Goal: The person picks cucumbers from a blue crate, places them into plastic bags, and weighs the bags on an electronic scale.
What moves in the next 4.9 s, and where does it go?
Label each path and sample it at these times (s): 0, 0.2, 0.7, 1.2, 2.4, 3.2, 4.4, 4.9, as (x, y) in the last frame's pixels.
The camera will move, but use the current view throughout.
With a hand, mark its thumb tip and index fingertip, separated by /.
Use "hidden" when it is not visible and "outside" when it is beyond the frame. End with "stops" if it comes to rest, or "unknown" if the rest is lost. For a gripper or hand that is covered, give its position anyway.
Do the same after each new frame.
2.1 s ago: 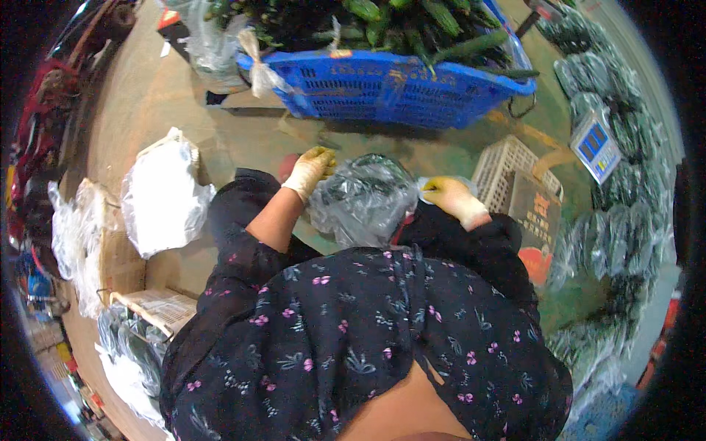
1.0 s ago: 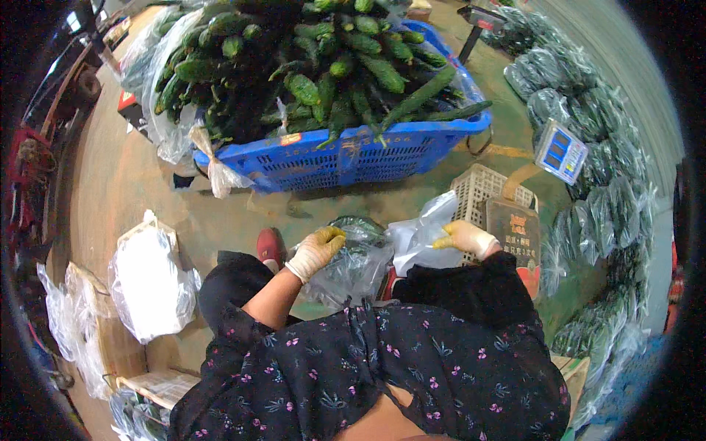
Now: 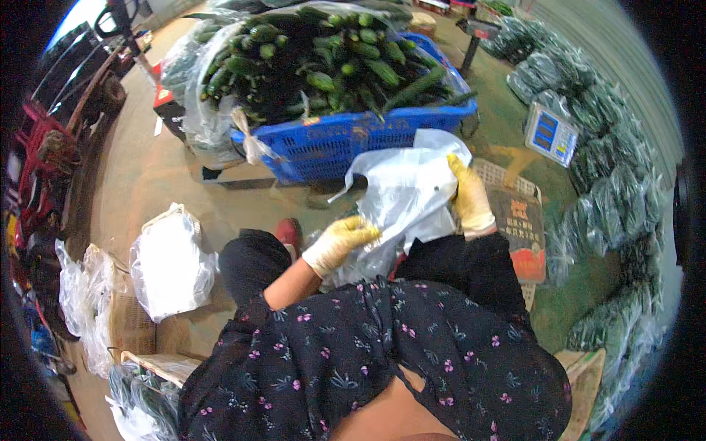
translucent plastic bag: (406, 196) (379, 223) (382, 190) (365, 225) (392, 217) (367, 219) (392, 208) (399, 212)
long green cucumber: (415, 88) (415, 88) (415, 88) (415, 88) (452, 93) (373, 229) hidden hidden
pair of green cucumbers: hidden hidden hidden hidden hidden (412, 75) (387, 70) (431, 110)
left hand: (376, 230)/(380, 230) (347, 212)/(353, 212) (328, 188)/(331, 191) (390, 217)/(397, 194) (359, 200)/(371, 196) (325, 204)/(335, 199) (348, 196)/(363, 194) (346, 200)/(362, 199)
right hand: (453, 157)/(441, 162) (434, 182)/(440, 176) (434, 200)/(442, 203) (405, 215)/(401, 197) (454, 100)/(450, 83) (413, 238)/(409, 224) (399, 81)/(410, 52) (444, 162)/(459, 132)

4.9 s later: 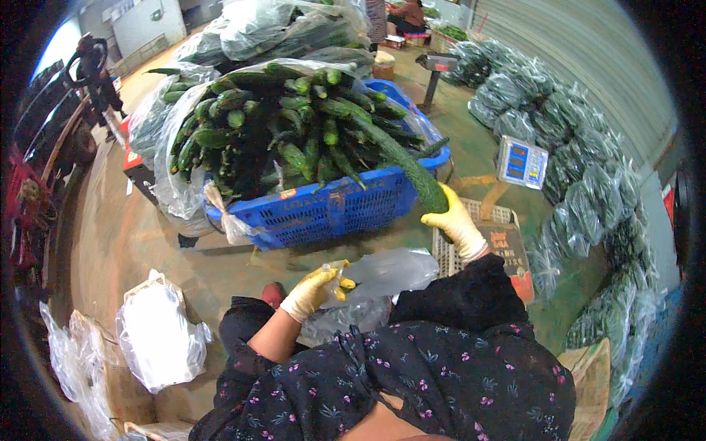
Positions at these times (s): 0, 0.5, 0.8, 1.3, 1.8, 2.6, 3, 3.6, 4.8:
translucent plastic bag: (386, 273) (377, 294) (437, 267) (412, 278) (383, 274) (380, 284) (380, 273) (381, 281) (518, 238)
pair of green cucumbers: (406, 165) (420, 230) (406, 235) (494, 201) (387, 271) (364, 301) (366, 294) hidden hidden
slender green cucumber: hidden hidden hidden hidden (343, 115) (343, 115) (337, 114) (419, 228) hidden
left hand: (333, 271)/(347, 265) (375, 250)/(385, 243) (402, 252)/(405, 250) (374, 234)/(398, 226) (255, 222)/(326, 228) (317, 263)/(334, 267) (323, 259)/(343, 260) (322, 261)/(348, 259) (436, 161)/(472, 160)
right hand: (425, 218)/(435, 184) (446, 282)/(411, 268) (428, 294)/(399, 271) (472, 273)/(454, 204) (436, 280)/(427, 253) (379, 173)/(377, 172) (354, 128)/(363, 128) (424, 227)/(412, 210) (590, 210)/(614, 185)

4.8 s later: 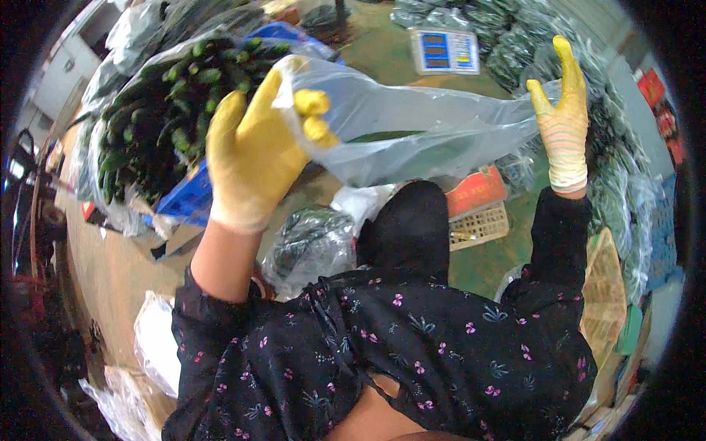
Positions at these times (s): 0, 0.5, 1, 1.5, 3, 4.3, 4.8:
translucent plastic bag: (414, 130) (482, 174) (471, 173) (459, 172) (413, 223) (412, 225) (388, 269)
left hand: (222, 90)/(304, 61) (437, 140)/(435, 138) (410, 146)/(399, 142) (417, 149)/(415, 152) (459, 240)/(459, 228) (392, 173)/(400, 181) (437, 238)/(440, 235)
right hand: (535, 80)/(558, 42) (536, 164)/(551, 144) (562, 204)/(575, 187) (511, 181)/(531, 164) (479, 241)/(476, 197) (477, 229)/(475, 230) (455, 226)/(424, 198)

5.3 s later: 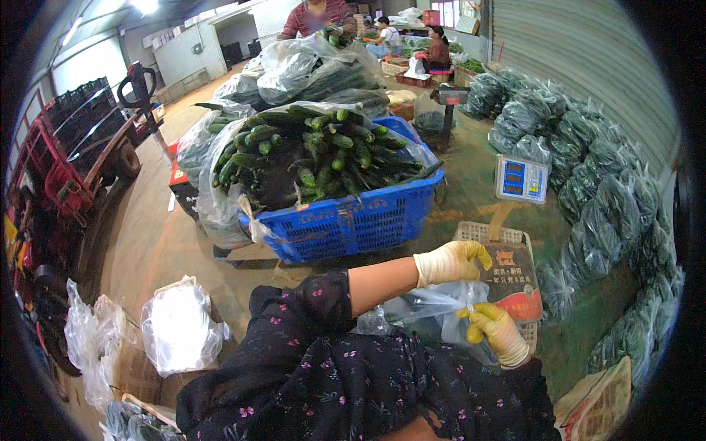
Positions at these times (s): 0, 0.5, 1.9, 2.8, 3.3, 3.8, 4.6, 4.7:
translucent plastic bag: (436, 311) (443, 313) (515, 421) hidden hidden hidden hidden hidden
translucent plastic bag: hidden hidden hidden (412, 292) (418, 294) (455, 256) (452, 264) (430, 263)
left hand: (475, 277)/(485, 267) (466, 263)/(467, 257) (436, 272)/(444, 263) (327, 299)/(328, 296) (340, 295)/(340, 293) (344, 285)/(346, 283) (342, 305)/(343, 302) (335, 308)/(336, 307)
right hand: (471, 316)/(462, 321) (464, 333)/(465, 339) (523, 421)/(526, 419) (422, 283)/(429, 281) (434, 287)/(441, 287) (468, 256)/(472, 258) (460, 285)/(464, 284) (450, 277)/(458, 278)

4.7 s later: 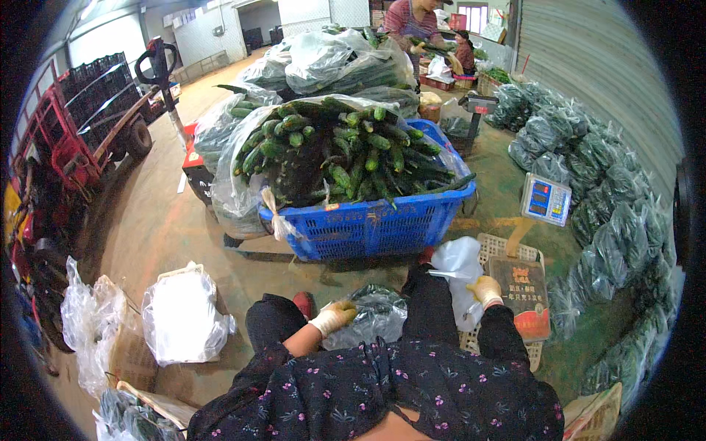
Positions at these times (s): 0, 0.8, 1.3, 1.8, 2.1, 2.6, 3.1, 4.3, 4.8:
translucent plastic bag: (459, 273) (468, 248) (363, 281) (375, 287) (373, 278) (372, 303) (378, 282) (345, 300) (357, 276)
left hand: (360, 310)/(361, 308) (376, 296)/(381, 299) (353, 289)/(373, 294) (356, 285)/(361, 293) (356, 268)/(363, 269) (364, 294)/(368, 292) (338, 282)/(356, 279) (357, 299)/(364, 293) (288, 257)/(294, 264)
right hand: (476, 290)/(483, 292) (473, 244)/(473, 245) (392, 266)/(393, 277) (402, 285)/(404, 289) (400, 284)/(396, 287) (401, 276)/(398, 280) (407, 269)/(404, 271) (372, 301)/(378, 303) (442, 283)/(447, 275)

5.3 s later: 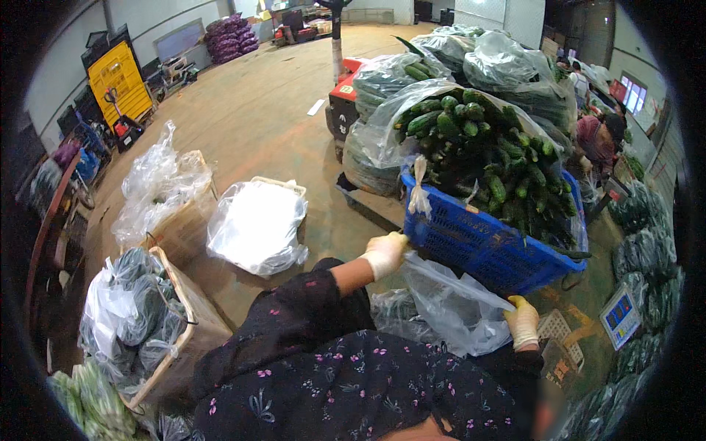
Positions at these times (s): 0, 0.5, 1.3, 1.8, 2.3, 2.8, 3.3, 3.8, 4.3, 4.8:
translucent plastic bag: (458, 309) (455, 297) (451, 311) (464, 290) (463, 312) (457, 302) (455, 316) (435, 299) (438, 321) (448, 313)
green cucumber: hidden hidden hidden (546, 199) (536, 175) (539, 209) (536, 267) (434, 322) hidden hidden
left hand: (408, 262)/(410, 256) (435, 244)/(445, 253) (433, 288)/(426, 295) (420, 270)/(426, 264) (455, 279)/(462, 290) (461, 280)/(472, 282) (448, 269)/(462, 273) (417, 247)/(423, 253) (433, 281)/(435, 289) (447, 284)/(450, 291)
right hand: (503, 309)/(506, 297) (493, 307)/(500, 300) (480, 309)/(490, 295) (480, 323)/(486, 311) (537, 184)/(545, 176) (544, 211)/(531, 216) (522, 296)/(505, 276) (456, 340)/(458, 335) (566, 217)/(557, 220) (541, 170)/(547, 171)

